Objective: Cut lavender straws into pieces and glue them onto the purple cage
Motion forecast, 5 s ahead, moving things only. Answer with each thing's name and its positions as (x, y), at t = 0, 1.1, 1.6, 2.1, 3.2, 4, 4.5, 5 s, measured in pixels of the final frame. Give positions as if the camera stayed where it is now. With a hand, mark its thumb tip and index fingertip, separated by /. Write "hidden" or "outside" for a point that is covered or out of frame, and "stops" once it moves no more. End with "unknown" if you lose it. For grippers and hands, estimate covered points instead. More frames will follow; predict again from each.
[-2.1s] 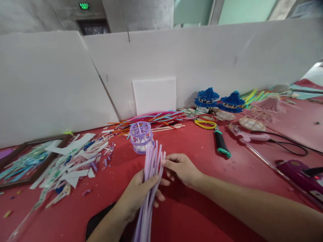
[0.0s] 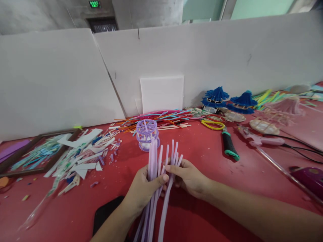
small bunch of lavender straws: (168, 190) (175, 186) (176, 173) (171, 181) (156, 199) (157, 211) (159, 209) (158, 208)
large bunch of lavender straws: (151, 192) (165, 73) (164, 121) (174, 131) stops
left hand: (172, 177)/(165, 174) (163, 82)/(162, 79) (182, 112)/(180, 108) (181, 166)/(172, 155) (168, 169)/(169, 175) (169, 173)/(175, 182) (168, 176)/(178, 185) (168, 175)/(174, 185)
right hand: (165, 165)/(167, 168) (178, 146)/(177, 163) (173, 150)/(173, 161) (179, 151)/(169, 156) (166, 164)/(164, 163) (169, 164)/(163, 156) (169, 163)/(167, 158) (171, 162)/(167, 164)

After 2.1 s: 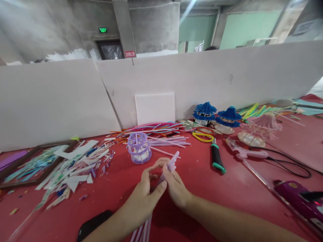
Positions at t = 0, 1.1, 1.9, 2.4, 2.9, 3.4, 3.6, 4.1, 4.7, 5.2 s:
small bunch of lavender straws: (155, 195) (140, 215) (140, 227) (143, 225) (141, 224) (142, 223) (145, 223) (148, 222) (146, 216) (135, 237)
left hand: (165, 180)/(160, 169) (154, 183)/(156, 189) (156, 188)/(161, 197) (155, 191)/(164, 200) (155, 189)/(160, 200) (157, 190)/(165, 198) (156, 192)/(167, 199) (157, 201)/(168, 215) (154, 196)/(164, 204) (156, 185)/(158, 194)
right hand: (163, 165)/(156, 170) (153, 178)/(152, 177) (155, 178)/(152, 170) (155, 177)/(156, 171) (156, 176)/(155, 178) (156, 172)/(158, 176) (157, 170)/(160, 174) (157, 171)/(158, 173) (158, 170)/(156, 174) (151, 183)/(154, 189)

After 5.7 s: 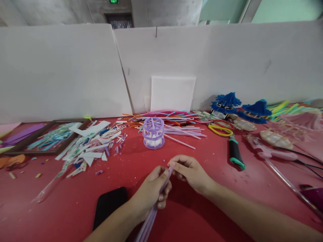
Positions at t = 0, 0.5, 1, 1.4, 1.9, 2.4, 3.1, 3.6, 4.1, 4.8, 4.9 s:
small bunch of lavender straws: (153, 210) (155, 213) (130, 193) (127, 196) (128, 196) (129, 196) (130, 195) (130, 195) (131, 195) (154, 209) (154, 209)
left hand: (171, 169)/(170, 177) (173, 170)/(171, 182) (144, 149)/(146, 154) (149, 155)/(148, 160) (150, 155)/(150, 160) (148, 154)/(149, 156) (148, 156)/(147, 163) (148, 156)/(147, 164) (145, 155)/(144, 160) (171, 169)/(171, 181) (170, 170)/(171, 182)
right hand: (170, 163)/(170, 168) (171, 169)/(161, 163) (170, 166)/(163, 164) (169, 167)/(163, 174) (169, 167)/(165, 176) (169, 166)/(164, 176) (169, 167)/(164, 176) (168, 167)/(164, 177) (168, 168)/(164, 177) (170, 165)/(164, 165) (170, 166)/(165, 166)

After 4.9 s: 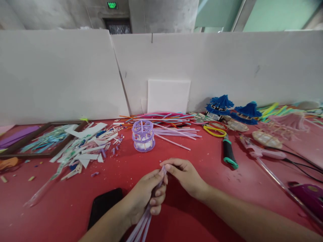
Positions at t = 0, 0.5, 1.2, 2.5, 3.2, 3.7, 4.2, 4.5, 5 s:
small bunch of lavender straws: (148, 208) (148, 211) (150, 209) (141, 211) (123, 184) (126, 188) (127, 189) (126, 189) (127, 185)
left hand: (165, 169)/(166, 181) (163, 172)/(167, 183) (164, 166)/(163, 177) (161, 172)/(163, 182) (135, 145)/(136, 146) (139, 150)/(141, 153) stops
right hand: (165, 165)/(161, 166) (163, 168)/(165, 174) (165, 169)/(158, 167) (168, 158)/(170, 163) (171, 153)/(167, 159) stops

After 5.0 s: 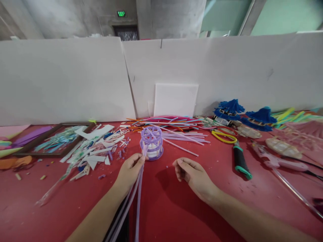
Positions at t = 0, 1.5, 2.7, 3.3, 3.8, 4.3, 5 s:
small bunch of lavender straws: (134, 190) (138, 185) (140, 176) (137, 192) (137, 195) (142, 197) (138, 194)
left hand: (146, 156)/(148, 159) (148, 159)/(149, 164) (146, 159)/(147, 165) (148, 161)/(150, 165) (148, 161)/(146, 163) (154, 168)/(152, 166) (152, 163)/(150, 158)
right hand: (178, 160)/(174, 166) (177, 159)/(173, 166) (174, 158)/(171, 166) (172, 159)/(168, 162) (157, 153)/(154, 150) (158, 152)/(158, 150) (156, 152)/(159, 151)

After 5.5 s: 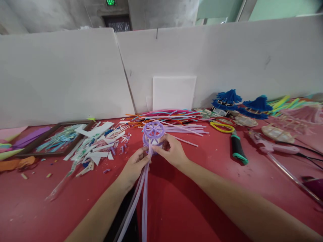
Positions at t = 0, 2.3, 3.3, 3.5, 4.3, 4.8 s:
small bunch of lavender straws: (141, 185) (148, 199) (153, 185) (151, 186) (152, 208) (149, 211)
scissors with yellow and red handles: (220, 124) (249, 149) (213, 163) (208, 160) stops
left hand: (153, 155)/(151, 149) (165, 161)/(161, 162) (164, 163)/(164, 174) (162, 162)/(167, 170) (178, 178)/(171, 193) (176, 179)/(177, 186)
right hand: (153, 147)/(160, 144) (238, 157)/(244, 161) (214, 168)/(214, 165) (218, 170)/(216, 163) (178, 179)/(174, 179) (179, 175)/(175, 177)

